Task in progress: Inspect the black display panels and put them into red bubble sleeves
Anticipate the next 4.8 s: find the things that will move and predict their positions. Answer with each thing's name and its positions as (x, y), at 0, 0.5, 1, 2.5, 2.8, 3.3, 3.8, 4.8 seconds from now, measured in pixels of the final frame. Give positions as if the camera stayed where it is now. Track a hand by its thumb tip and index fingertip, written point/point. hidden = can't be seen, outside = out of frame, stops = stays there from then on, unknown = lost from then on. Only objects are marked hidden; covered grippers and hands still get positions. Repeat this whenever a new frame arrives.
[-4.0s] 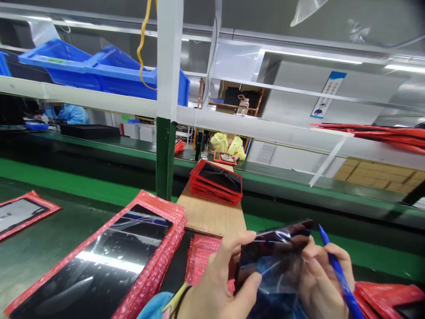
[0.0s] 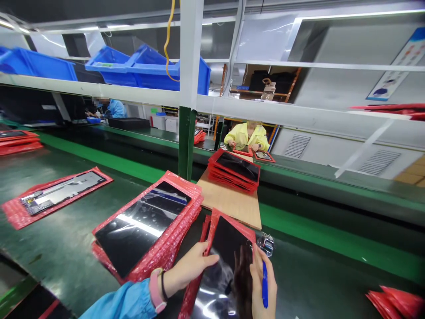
blue pen: (265, 284) (276, 267) (274, 267) (274, 299) (287, 299) (344, 308) (334, 264) hidden
black display panel: (226, 273) (144, 236) (136, 223) (144, 217) stops
red bubble sleeve: (219, 270) (149, 239) (139, 226) (146, 220) stops
black display panel: hidden (223, 276) (223, 276) (224, 279) (225, 278) (242, 246) (251, 222) (275, 230)
right hand: (254, 261)/(256, 249) (280, 261)/(269, 240) (272, 257)/(269, 241) (247, 278)/(255, 302) (265, 272)/(267, 291) (307, 259)/(287, 249) (287, 223)/(285, 233) unknown

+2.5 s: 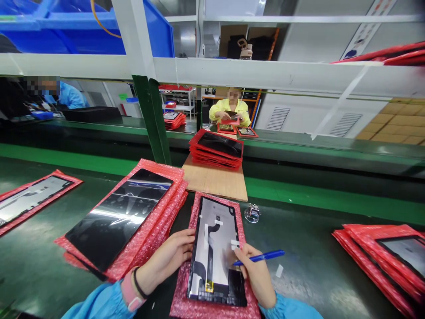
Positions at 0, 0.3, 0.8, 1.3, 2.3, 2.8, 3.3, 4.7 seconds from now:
blue pen: (260, 258) (271, 256) (318, 254) (309, 221) hidden hidden (314, 224) (282, 236)
black display panel: (217, 251) (218, 249) (229, 220) (235, 196) (258, 199) (270, 200) (251, 195) (213, 167)
left hand: (198, 239)/(199, 233) (211, 244)/(211, 222) (215, 200)/(212, 181) (218, 177)/(216, 157) (230, 195)/(247, 191) (219, 185)/(223, 190) (195, 166)/(197, 163) (163, 162)/(163, 159)
right hand: (235, 246)/(245, 263) (251, 238)/(254, 252) (286, 220)/(269, 214) (267, 192)/(266, 201) unknown

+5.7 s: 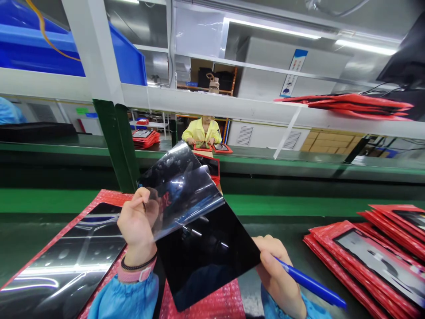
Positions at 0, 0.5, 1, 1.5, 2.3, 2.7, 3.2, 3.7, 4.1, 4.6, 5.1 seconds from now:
blue pen: (307, 282) (279, 273) (260, 277) (249, 274) (314, 287) (351, 279) (309, 240) (293, 232) (274, 221) (279, 221) (285, 228)
black display panel: (196, 226) (203, 240) (200, 238) (201, 239) (209, 240) (231, 251) (254, 253) (249, 250) (231, 249) (230, 250) (228, 252)
left hand: (142, 198)/(140, 208) (156, 210)/(169, 212) (156, 213)/(166, 219) (155, 219)/(166, 228) (169, 253)/(186, 247) (189, 251)/(198, 251) (226, 278)/(180, 241) (228, 270)/(221, 224) (227, 276)/(209, 208) (195, 208)/(199, 193) (194, 204)/(197, 192)
right hand: (261, 255)/(245, 251) (230, 247)/(226, 226) (218, 264)/(227, 215) (217, 260)/(251, 255) (246, 259)/(245, 281) (275, 254)/(273, 264) (280, 225)/(306, 223) (268, 215)/(282, 206) (251, 209)/(258, 203) (255, 213)/(260, 204) (257, 216)/(263, 208)

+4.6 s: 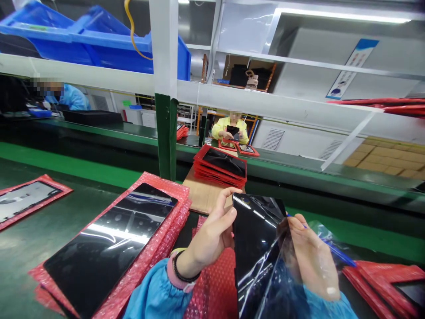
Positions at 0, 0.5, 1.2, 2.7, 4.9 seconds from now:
blue pen: (325, 242) (335, 252) (329, 248) (300, 258) (280, 293)
black display panel: (267, 257) (263, 259) (262, 258) (243, 276) hidden
left hand: (238, 207)/(240, 193) (236, 202)/(236, 191) (233, 199)/(239, 189) unknown
right hand: (295, 226)/(299, 218) (297, 230)/(304, 222) (290, 224)/(299, 224) (270, 234)/(277, 234) (261, 265)/(257, 270)

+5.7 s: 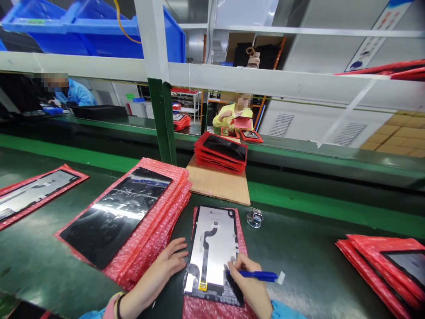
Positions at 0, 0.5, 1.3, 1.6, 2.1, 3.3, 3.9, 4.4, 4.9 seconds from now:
blue pen: (254, 276) (257, 267) (304, 275) (333, 273) (335, 240) (329, 228) (332, 249) (314, 240) (290, 236)
black display panel: (214, 254) (215, 253) (223, 231) (237, 222) (240, 197) (252, 193) (271, 189) (248, 187) (226, 169)
left hand: (183, 257)/(185, 241) (192, 239)/(193, 232) (210, 212)/(211, 197) (219, 200)/(218, 183) (225, 175)/(223, 162) (232, 198)/(260, 196) (228, 184)/(228, 186) (203, 168)/(205, 164) (189, 169)/(190, 166)
right hand: (228, 261)/(240, 276) (232, 253)/(241, 268) (276, 239)/(263, 239) (286, 230)/(273, 219) (280, 200)/(272, 194) (305, 206)/(282, 204) (307, 220)/(291, 191) (287, 211)/(285, 191) (255, 218)/(278, 182)

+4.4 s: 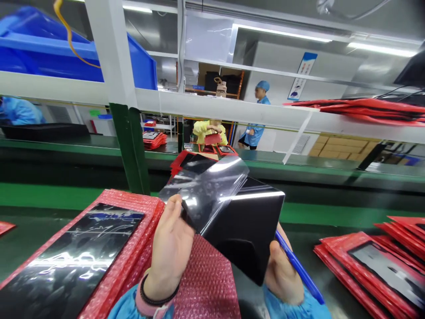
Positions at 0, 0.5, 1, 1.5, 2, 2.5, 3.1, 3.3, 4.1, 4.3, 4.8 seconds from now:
blue pen: (299, 268) (278, 274) (275, 275) (259, 259) (281, 264) (289, 271) (287, 288) (293, 291) (327, 309) (331, 303) (316, 292)
black display panel: (229, 215) (205, 199) (203, 200) (184, 206) (199, 195) (204, 200) (204, 200) (208, 211) (203, 226) (200, 223) (215, 243)
left hand: (179, 199)/(181, 195) (160, 207)/(162, 203) (157, 204)/(159, 200) (179, 258)/(180, 263) (158, 206)/(160, 201) (153, 197)/(157, 192) (156, 198)/(158, 194) (155, 199)/(158, 197) (155, 196)/(156, 201) (154, 196)/(154, 202) (172, 207)/(179, 214)
right hand: (269, 238)/(264, 213) (240, 256)/(257, 206) (240, 264)/(255, 211) (230, 242)/(269, 206) (250, 243)/(263, 212) (262, 254)/(255, 217) (247, 263)/(246, 233) (247, 258)/(238, 241) (268, 254)/(254, 247) (265, 253)/(252, 245) (263, 248)/(249, 240)

